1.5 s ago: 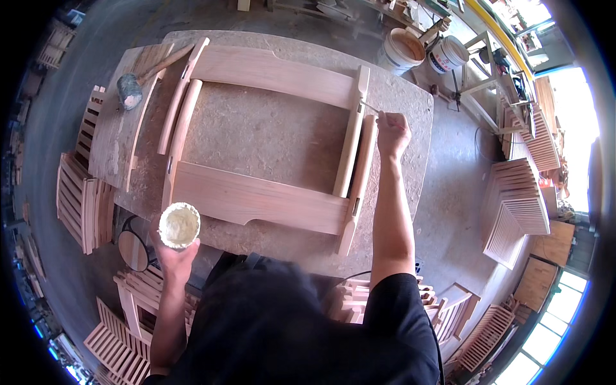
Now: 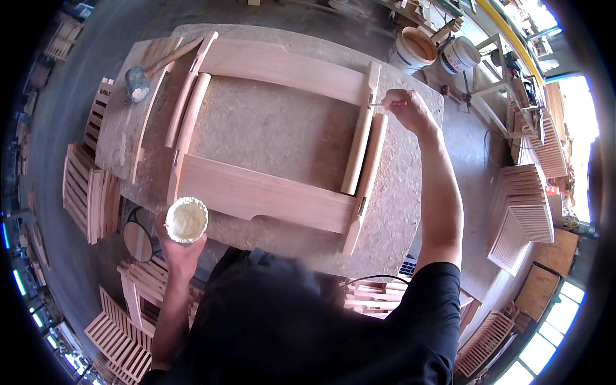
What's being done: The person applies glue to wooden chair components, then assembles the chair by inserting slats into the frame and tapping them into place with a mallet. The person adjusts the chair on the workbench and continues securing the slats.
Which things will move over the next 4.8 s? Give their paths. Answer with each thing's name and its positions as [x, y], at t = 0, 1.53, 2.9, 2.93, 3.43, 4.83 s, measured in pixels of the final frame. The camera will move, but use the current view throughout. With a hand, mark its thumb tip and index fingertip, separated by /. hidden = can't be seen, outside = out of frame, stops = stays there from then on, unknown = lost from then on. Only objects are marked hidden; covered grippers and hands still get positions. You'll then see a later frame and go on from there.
cup of glue: [187, 220] [188, 226] [215, 222] [216, 223] [201, 246] [214, 250]
red-handled glue brush: [381, 105] [379, 111] [315, 207] [303, 214] [242, 257] [242, 269]
left hand: [201, 236]/[171, 210] [203, 240]/[172, 215] [226, 235]/[199, 206] [227, 236]/[199, 207] [218, 247]/[188, 221] [221, 264]/[216, 232]
right hand: [392, 105]/[388, 103] [395, 127]/[383, 120] [329, 203]/[327, 200] [319, 210]/[318, 206] [239, 251]/[234, 246] [251, 303]/[259, 294]

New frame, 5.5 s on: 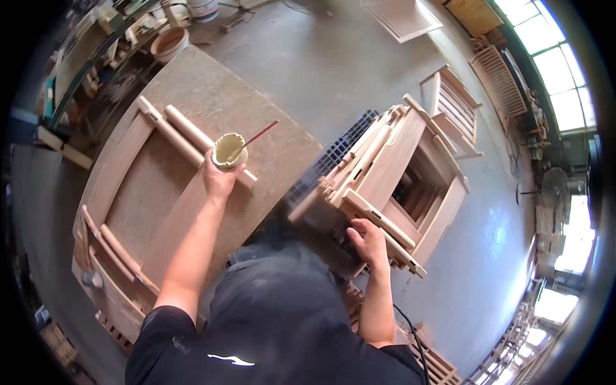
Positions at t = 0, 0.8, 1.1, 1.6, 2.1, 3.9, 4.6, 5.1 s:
cup of glue: [229, 152] [237, 132] stops
left hand: [245, 166]/[222, 148] [230, 150]/[214, 131] [240, 104]/[223, 96] [260, 116]/[243, 123] [262, 116]/[244, 123] [165, 68]/[164, 77] [146, 143]/[149, 178] [122, 156]/[126, 181]
right hand: [352, 232]/[355, 224] [523, 189]/[522, 192] [461, 153]/[462, 154] [450, 136]/[450, 140] [452, 134]/[451, 136] [170, 30]/[171, 30] [112, 77]/[115, 78] [94, 132]/[96, 131]

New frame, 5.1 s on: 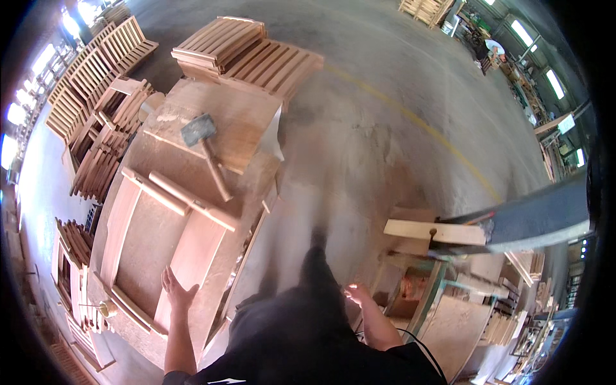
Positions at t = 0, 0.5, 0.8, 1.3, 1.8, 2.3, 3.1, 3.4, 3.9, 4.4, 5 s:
slatted wooden chair panel: [272, 67] [272, 67] [272, 67] [272, 67] [272, 67] [270, 68] [271, 60] [272, 70] [277, 78] [294, 71] [240, 73]
left hand: [198, 290]/[167, 268] [265, 202]/[251, 183] [277, 144]/[269, 132] [269, 119]/[246, 119] [273, 116]/[246, 124] [276, 111]/[249, 119] [293, 94]/[291, 102] [289, 88]/[291, 96] [285, 86]/[288, 95] [309, 88]/[298, 93] [353, 85]/[244, 118]
right hand: [344, 289]/[346, 290] [362, 210]/[361, 214] [367, 183]/[366, 185] [342, 111]/[343, 113] [283, 89]/[286, 88] [286, 80]/[285, 89] [296, 76]/[291, 86] [305, 52]/[304, 51] [304, 56]/[310, 65] [347, 60]/[346, 69] [325, 14]/[306, 20]

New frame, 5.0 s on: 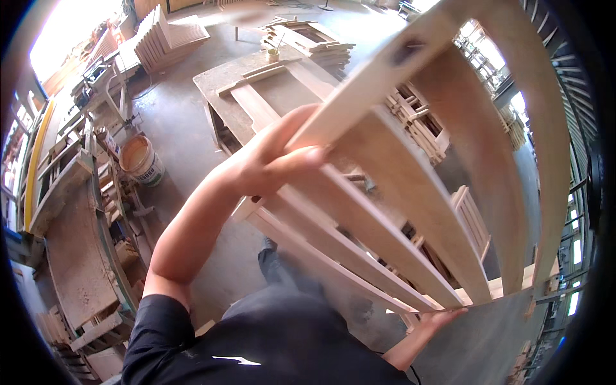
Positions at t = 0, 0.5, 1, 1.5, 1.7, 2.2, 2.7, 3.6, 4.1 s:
slatted wooden chair panel: [404, 193] [345, 86] [293, 46] [277, 45] [277, 45] [281, 57] [288, 60] [304, 74] [300, 74]
left hand: [324, 157]/[329, 114] outside outside [226, 15]/[236, 18] [226, 15]/[235, 17] [228, 15]/[236, 20] [229, 11]/[238, 14] [319, 24]/[330, 7] [306, 12]/outside
right hand: [466, 313]/[462, 294] [465, 205]/[458, 190] [391, 98]/[407, 117] [360, 76]/[386, 98] [356, 74]/[384, 99] [377, 96]/[391, 114] [371, 98]/[393, 120] [359, 101]/[356, 112] [348, 178]/[355, 190]

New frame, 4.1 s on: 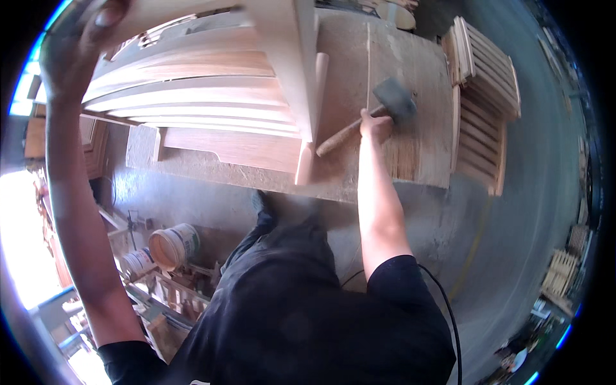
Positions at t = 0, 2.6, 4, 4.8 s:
rubber mallet with wooden handle: [389, 105] hidden [282, 186] [178, 152]
slatted wooden chair panel: [207, 82] [155, 120] [140, 119] [74, 130]
left hand: [103, 27]/[80, 6] outside unknown

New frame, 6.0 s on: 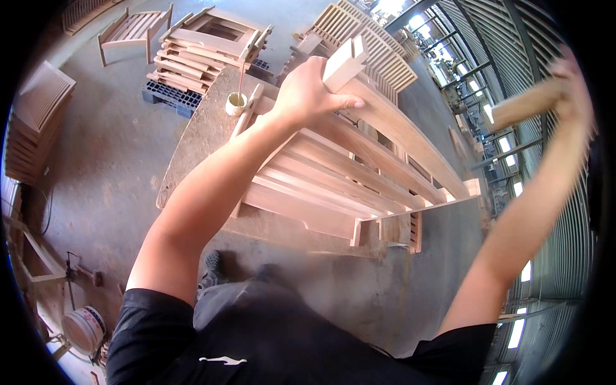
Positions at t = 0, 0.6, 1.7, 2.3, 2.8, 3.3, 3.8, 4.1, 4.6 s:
rubber mallet with wooden handle: hidden hidden hidden [473, 88] [546, 219] [430, 218] [401, 198] stops
slatted wooden chair panel: [356, 159] [345, 164] [343, 164] [348, 176] [365, 168] [419, 189] [408, 176] [413, 191] [424, 186]
left hand: [361, 107]/[326, 73] [358, 105]/[326, 67] [354, 106]/[319, 55] [365, 123]/[336, 79] [341, 103]/[319, 80] [443, 141]/[444, 114] [435, 142]/[427, 142] [434, 141]/[427, 143] [436, 147]/[430, 149]

